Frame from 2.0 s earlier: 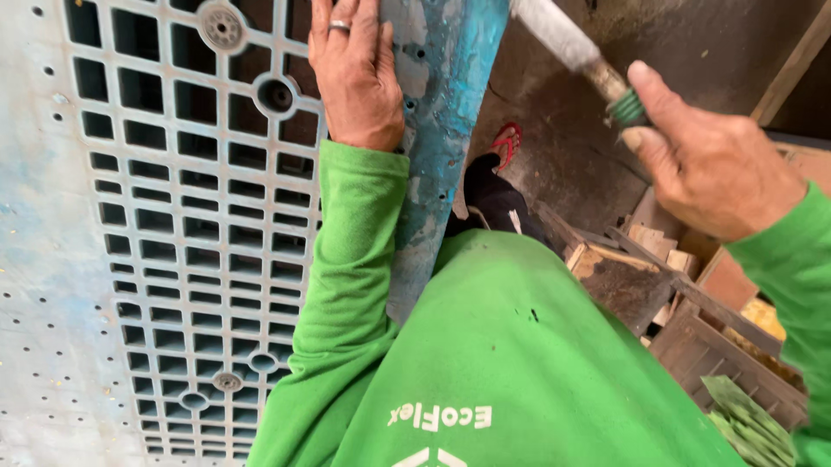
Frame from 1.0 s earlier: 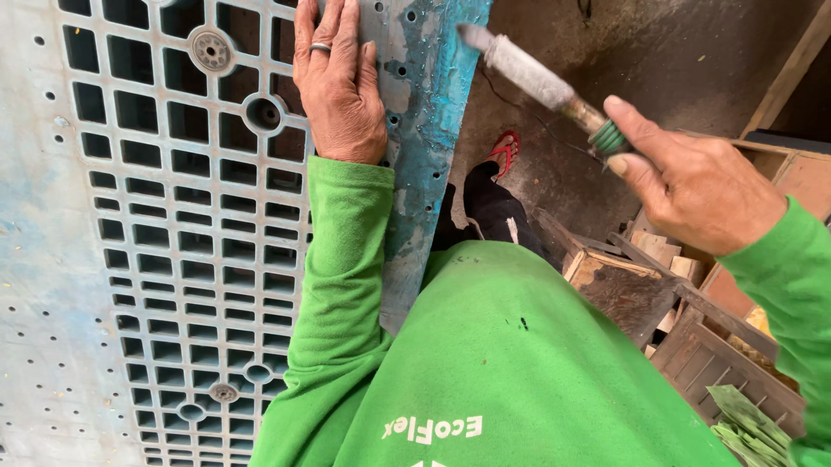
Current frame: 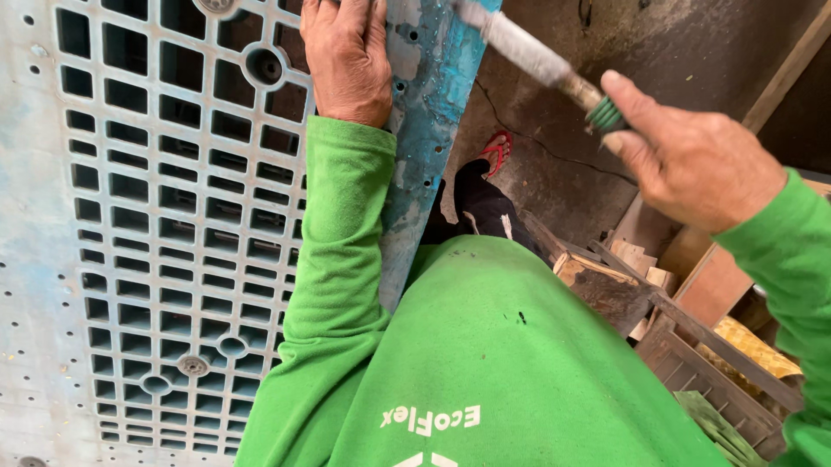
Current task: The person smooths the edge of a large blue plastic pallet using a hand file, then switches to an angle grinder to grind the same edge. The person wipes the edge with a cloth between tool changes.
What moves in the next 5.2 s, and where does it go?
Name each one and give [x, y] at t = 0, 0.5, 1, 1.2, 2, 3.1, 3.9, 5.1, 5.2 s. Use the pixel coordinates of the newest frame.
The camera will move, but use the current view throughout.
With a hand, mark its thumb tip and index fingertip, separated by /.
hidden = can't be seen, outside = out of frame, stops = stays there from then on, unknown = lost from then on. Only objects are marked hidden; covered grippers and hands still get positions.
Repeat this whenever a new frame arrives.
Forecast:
metal smoothing tool with green and black wrapped handle: [601, 112] [568, 189] [577, 133] [564, 207] [556, 218] [566, 182] [498, 243] [560, 223] [563, 212]
right hand: [608, 148]/[609, 75] [583, 219]/[575, 160] [587, 180]/[591, 112] [573, 235]/[568, 168] [565, 254]/[570, 193] [581, 208]/[586, 151] [538, 251]/[495, 225] [572, 252]/[568, 190] [573, 244]/[575, 179]

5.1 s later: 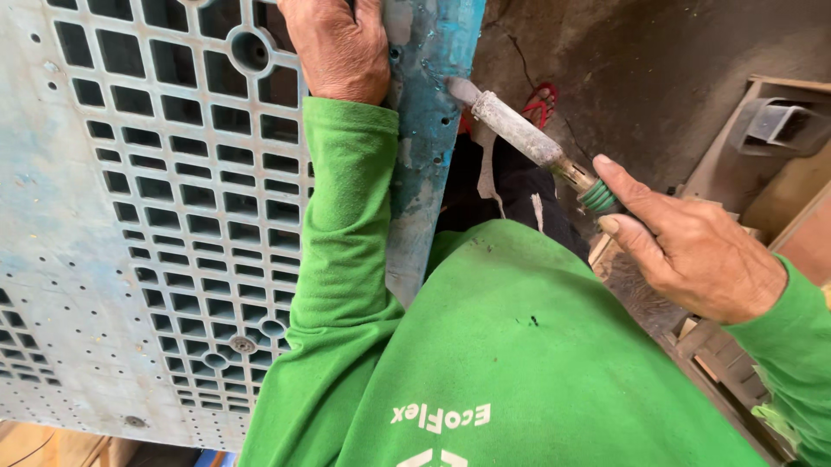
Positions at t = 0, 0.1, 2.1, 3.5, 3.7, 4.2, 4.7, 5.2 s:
metal smoothing tool with green and black wrapped handle: [595, 196] [597, 183] outside stops
right hand: [607, 231]/[601, 157] [606, 221]/[606, 144] outside outside outside outside outside outside

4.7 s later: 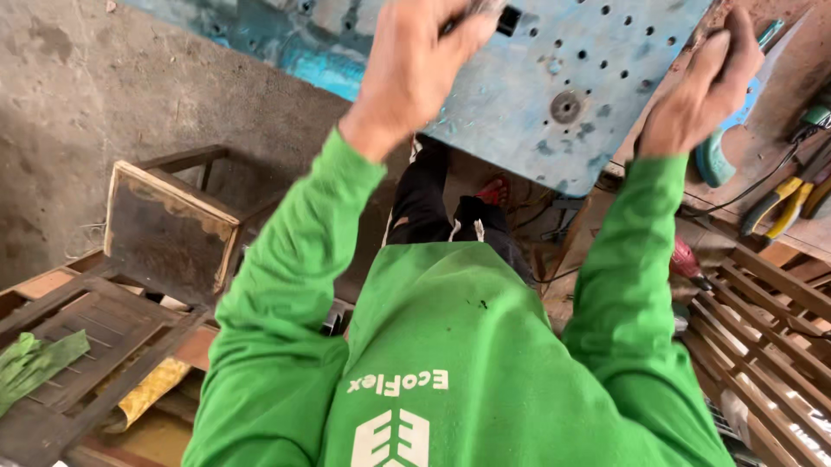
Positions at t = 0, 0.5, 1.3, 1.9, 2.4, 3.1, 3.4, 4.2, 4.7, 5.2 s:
small grey cloth: [478, 10] [456, 104] [346, 91] [300, 100] [266, 107] [352, 104] [367, 124] [597, 74] outside hidden
left hand: [470, 10]/outside [429, 134]/[446, 106] [311, 84]/[332, 63] [363, 106]/[379, 99] [259, 100]/[257, 88] [353, 102]/[356, 99] [376, 128]/[379, 125] [609, 82]/[611, 50] outside unknown
right hand: [720, 39]/[728, 9] [604, 116]/[605, 94] [598, 113]/[597, 87] [587, 124]/[582, 99] [587, 117]/[585, 96] [591, 115]/[591, 101] [581, 117]/[583, 100] [595, 120]/[613, 98] [611, 116]/[634, 83] [628, 119]/[664, 83]

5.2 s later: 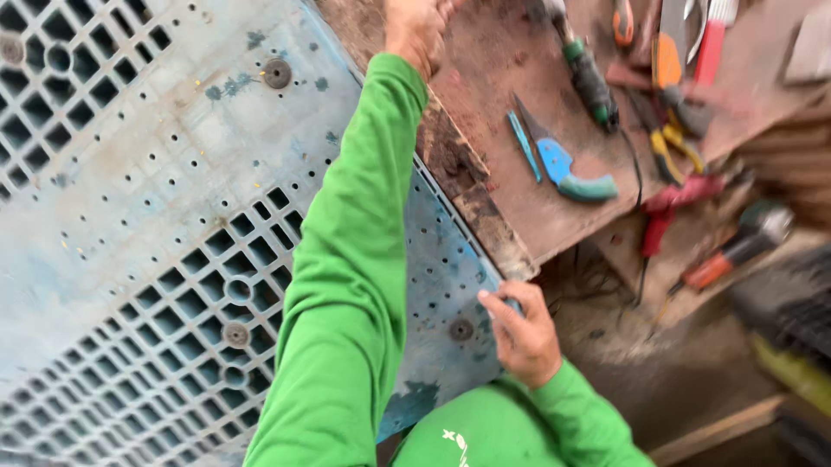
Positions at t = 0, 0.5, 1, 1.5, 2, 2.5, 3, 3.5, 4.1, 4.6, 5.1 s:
orange and black angle grinder: [735, 249] [735, 249] [735, 249] [743, 247] [756, 333] outside outside outside outside outside outside
right hand: [497, 311]/[483, 292] [802, 310]/[762, 246] [782, 294]/[784, 285] [731, 238]/[765, 248] [752, 335]/[736, 327] outside outside outside outside outside outside

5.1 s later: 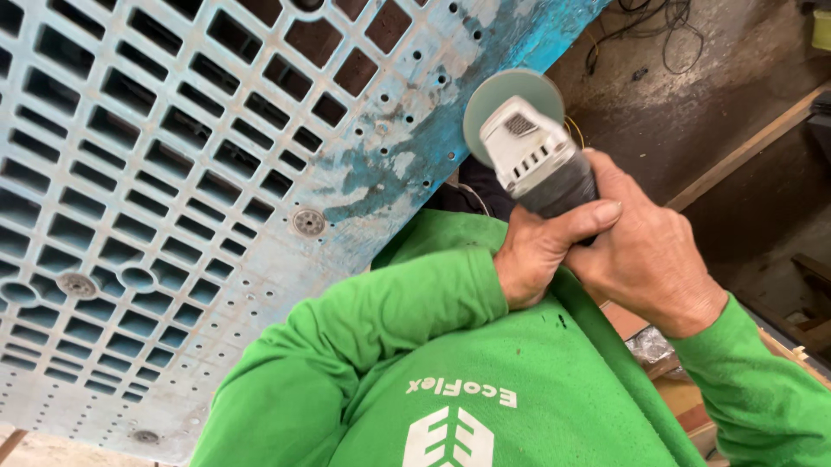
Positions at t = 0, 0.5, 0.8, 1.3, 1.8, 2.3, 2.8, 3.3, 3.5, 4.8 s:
orange and black angle grinder: [548, 179] [562, 151] [537, 182] [575, 149] [617, 111] [622, 112] [616, 101] [647, 102] [645, 80] [655, 30]
left hand: [615, 198]/[612, 164] [616, 196]/[616, 175] [602, 209]/[601, 184] [638, 184]/[640, 170] [684, 144]/[682, 125] [698, 141]/[688, 128] [695, 131]/[686, 119] [724, 121]/[713, 103] [725, 117]/[716, 103] [728, 76]/[723, 46]
right hand: [574, 226]/[588, 142] [573, 217]/[595, 133] [561, 234]/[580, 148] [589, 219]/[615, 138] [634, 184]/[655, 93] [638, 181]/[656, 86] [639, 179]/[656, 87] [660, 165]/[678, 76] [662, 155]/[685, 77] [682, 111]/outside

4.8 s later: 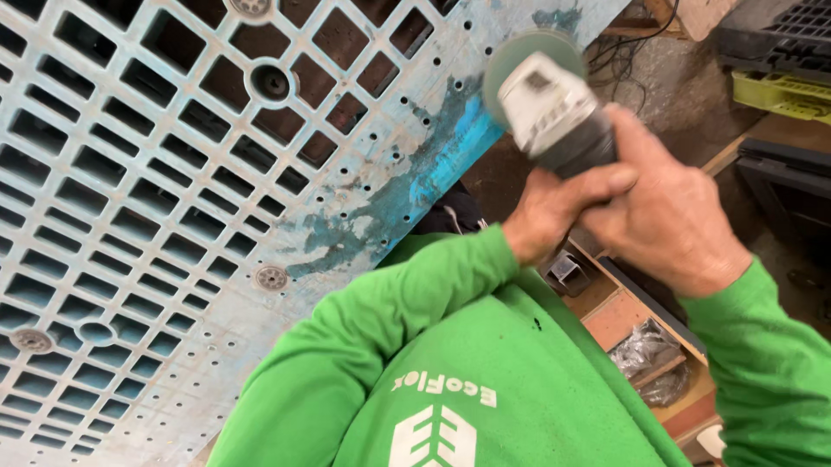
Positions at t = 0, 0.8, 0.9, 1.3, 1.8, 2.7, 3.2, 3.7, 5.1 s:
orange and black angle grinder: [565, 132] [555, 164] [532, 196] [499, 223] [489, 220] [504, 226] [493, 251] [493, 251] [486, 241]
left hand: [619, 176]/[619, 145] [611, 196]/[613, 173] [589, 230]/[590, 201] [556, 259]/[557, 221] [553, 246]/[550, 204] [546, 278]/[551, 248] [541, 292]/[547, 255] [540, 295]/[543, 260] [537, 277]/[541, 244]
right hand: [588, 198]/[604, 108] [569, 225]/[584, 147] [549, 258]/[561, 174] [519, 279]/[530, 196] [520, 269]/[528, 185] [511, 293]/[536, 215] [514, 301]/[539, 228] [513, 301]/[536, 227] [505, 296]/[529, 215]

